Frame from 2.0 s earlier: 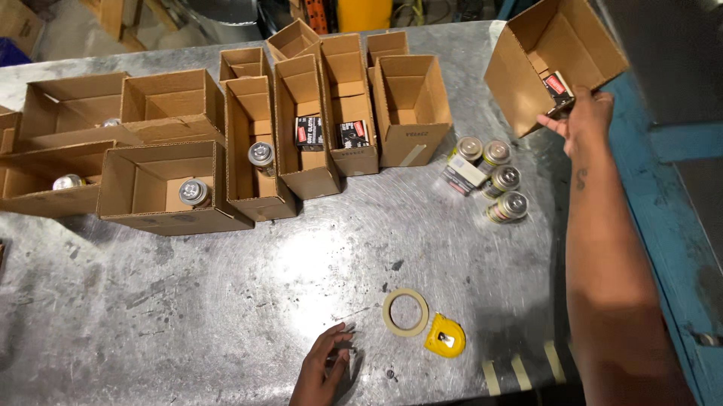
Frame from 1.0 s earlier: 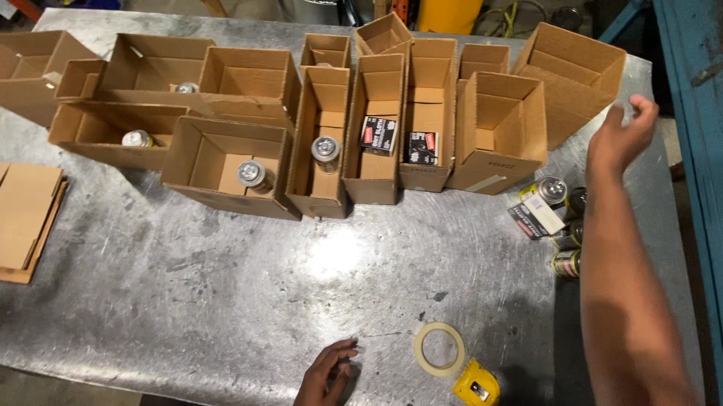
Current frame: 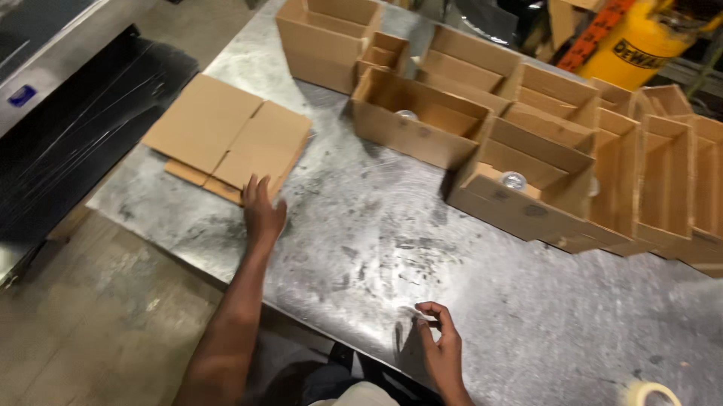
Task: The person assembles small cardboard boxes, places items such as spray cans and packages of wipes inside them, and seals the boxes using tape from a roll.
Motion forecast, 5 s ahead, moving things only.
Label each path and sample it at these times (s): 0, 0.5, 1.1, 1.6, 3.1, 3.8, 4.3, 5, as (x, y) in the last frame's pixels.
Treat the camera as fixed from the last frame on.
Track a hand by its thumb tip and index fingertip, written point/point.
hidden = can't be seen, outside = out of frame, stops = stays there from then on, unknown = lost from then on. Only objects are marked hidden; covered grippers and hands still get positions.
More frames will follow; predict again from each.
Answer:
tan cardboard box: (228, 133) (292, 197) (337, 208) (420, 284) (497, 308) (490, 310) (483, 303) (446, 278)
left hand: (281, 201)/(271, 179) (323, 257)/(317, 234) (280, 257)/(254, 220) (381, 283)/(361, 255) (517, 342)/(549, 285) (521, 347)/(526, 319) (535, 372)/(539, 337) (536, 372)/(547, 341)
right hand: (422, 321)/(420, 309) (399, 320)/(399, 305) (366, 277)/(393, 260) (483, 363)/(497, 350) (574, 366)/(643, 341) (602, 378)/(625, 351) (603, 377)/(631, 356) outside

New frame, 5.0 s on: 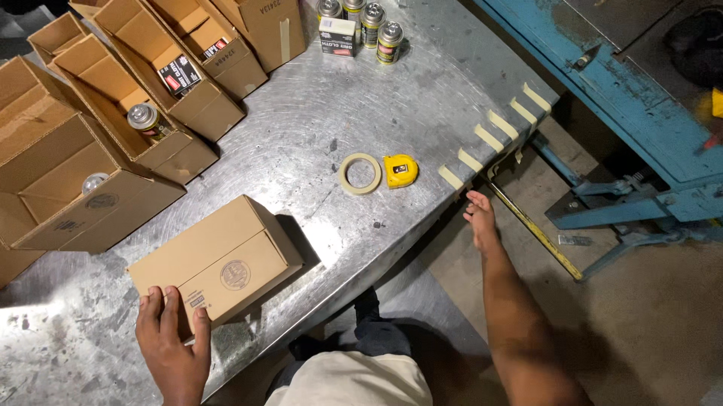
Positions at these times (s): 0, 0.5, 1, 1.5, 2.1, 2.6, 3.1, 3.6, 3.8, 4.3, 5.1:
tan cardboard box: (217, 265) (221, 263) (213, 269) (206, 278) (200, 283) (195, 289) (190, 290) (200, 284) (198, 285) (201, 283) (205, 280)
masking tape strip: (452, 179) (458, 188) (485, 198) (369, 175) (180, 299) (167, 302) (150, 309) (146, 310) (138, 315) (148, 311) (162, 300)
left hand: (198, 311)/(172, 290) (200, 311)/(173, 289) (202, 314)/(173, 293) (201, 317)/(165, 300) (192, 321)/(169, 304) (186, 323)/(155, 302) (170, 330)/(133, 316) (133, 310)/(129, 311) (103, 325)/(119, 330) (122, 323)/(139, 327) (202, 307)/(176, 282)
right hand: (472, 207)/(471, 192) (467, 195)/(465, 196) (475, 180)/(478, 179) (358, 143)/(360, 137) (214, 281)/(214, 274) (204, 282)/(209, 277) (188, 288)/(201, 283) (187, 291)/(201, 285) (185, 290)/(199, 284) (187, 290)/(202, 282) (199, 283)/(212, 272)

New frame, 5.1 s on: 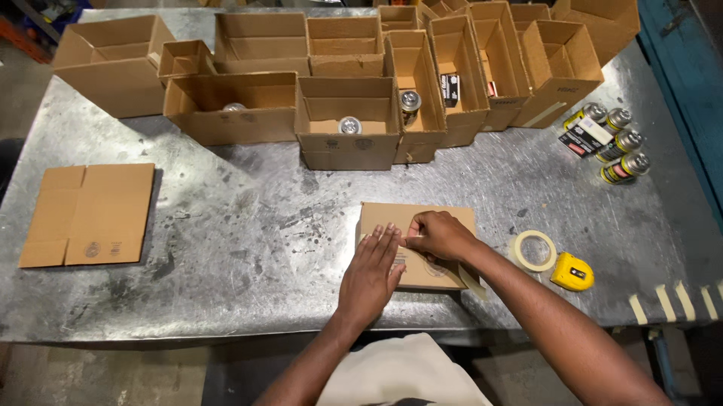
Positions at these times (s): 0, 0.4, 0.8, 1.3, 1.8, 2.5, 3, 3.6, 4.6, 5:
tan cardboard box: (416, 246) (423, 245) (430, 245) (434, 246) (435, 245) (423, 249) (468, 233) (474, 251) (508, 244) (504, 250)
masking tape strip: (404, 241) (427, 241) (437, 242) (436, 242) (420, 239) (413, 242) hidden hidden hidden hidden
yellow-labelled metal can: (625, 168) (625, 168) (625, 168) (625, 168) (625, 168) (625, 168) (625, 168) (625, 168) (612, 183) (473, 267)
left hand: (407, 265)/(401, 233) (402, 264)/(407, 234) (403, 265)/(411, 237) (403, 264)/(414, 237) (403, 266)/(417, 241) (381, 249)/(346, 220) (365, 247)/(382, 246) (411, 244)/(410, 228) (433, 268)/(431, 219) (428, 272)/(429, 222)
right hand: (405, 244)/(415, 242) (450, 246)/(452, 234) (479, 240)/(484, 229) (470, 244)/(480, 237) (433, 261)/(429, 234) (442, 247)/(466, 236) (552, 276)/(511, 264) (520, 271)/(506, 263) (629, 183)/(622, 191) (469, 283)/(464, 261)

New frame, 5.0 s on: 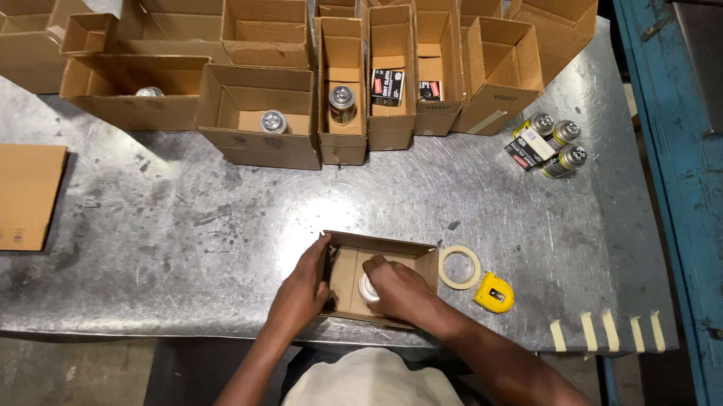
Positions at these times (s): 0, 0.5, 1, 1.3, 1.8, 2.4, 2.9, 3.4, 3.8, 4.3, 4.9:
tan cardboard box: (378, 279) (373, 284) (381, 280) (463, 274) (683, 204) (670, 84) (608, 54) (598, 49) (586, 86) stops
small brown cardboard box: (27, 196) (27, 196) (27, 196) (27, 196) (27, 196) (27, 196) (27, 196) (27, 196) (27, 196) (27, 196) (86, 205)
yellow-labelled metal can: (371, 286) (368, 286) (377, 284) (447, 269) (655, 199) (614, 112) (591, 63) (585, 60) hidden hidden hidden
left hand: (320, 289)/(326, 236) (317, 292)/(303, 235) (318, 273)/(324, 246) (405, 239)/(411, 215) (568, 224)/(582, 187) (429, 272)/(435, 272) (424, 271)/(431, 269) (415, 274)/(422, 273) (353, 272)/(363, 270) (133, 247)/(126, 235) (100, 238)/(77, 223)
right hand: (366, 302)/(367, 278) (400, 279)/(398, 259) (429, 319)/(442, 288) (482, 323)/(492, 302) (713, 284)/outside (664, 137)/(680, 135) (588, 98)/(602, 95) (588, 81)/(587, 83) (529, 153)/(543, 141) (298, 277)/(301, 268) (210, 283)/(216, 272)

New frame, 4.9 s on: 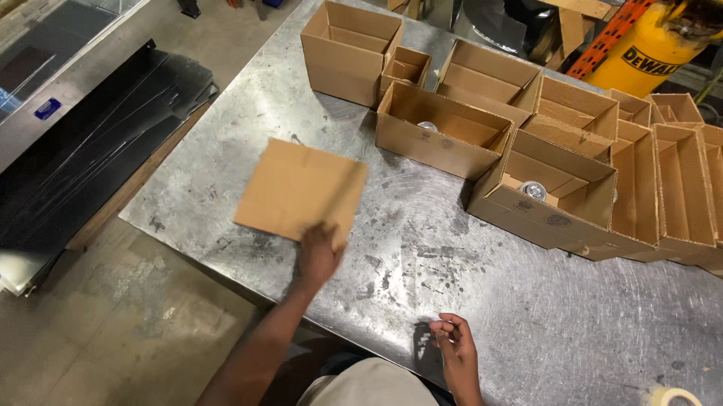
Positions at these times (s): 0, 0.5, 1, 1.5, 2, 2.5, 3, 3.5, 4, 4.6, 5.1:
small brown cardboard box: (302, 193) (347, 206) (393, 236) (525, 361) (580, 367) (534, 348) (572, 374) (556, 355) (516, 339) (516, 345) (549, 368)
left hand: (338, 237)/(325, 217) (297, 247)/(287, 213) (348, 256)/(344, 248) (531, 335)/(527, 329) outside outside/(646, 350) outside/(663, 403) outside outside outside outside
right hand: (443, 328)/(443, 316) (373, 262)/(396, 237) (423, 312)/(449, 288) outside outside outside outside outside outside outside outside

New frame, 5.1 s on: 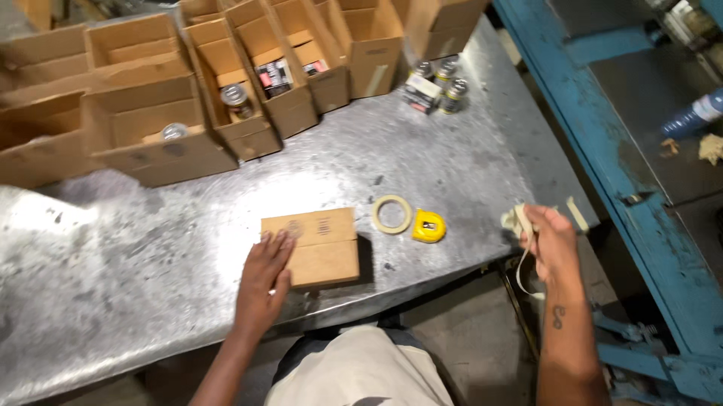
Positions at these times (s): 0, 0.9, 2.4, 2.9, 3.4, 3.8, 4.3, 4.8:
small brown cardboard box: (311, 247) (300, 249) (299, 250) stops
masking tape strip: (524, 235) (295, 251) (288, 234) (278, 241) (257, 245) (250, 251) (254, 250) (265, 248)
left hand: (288, 269)/(292, 241) (289, 272)/(273, 238) (276, 249)/(280, 238) (268, 239)/(263, 236) (215, 238)/(224, 254) (200, 254)/(227, 257) (231, 250)/(225, 232) (262, 249)/(263, 257)
right hand: (524, 213)/(523, 215) (305, 243)/(309, 244) (288, 250)/(303, 246) (282, 250)/(298, 248) stops

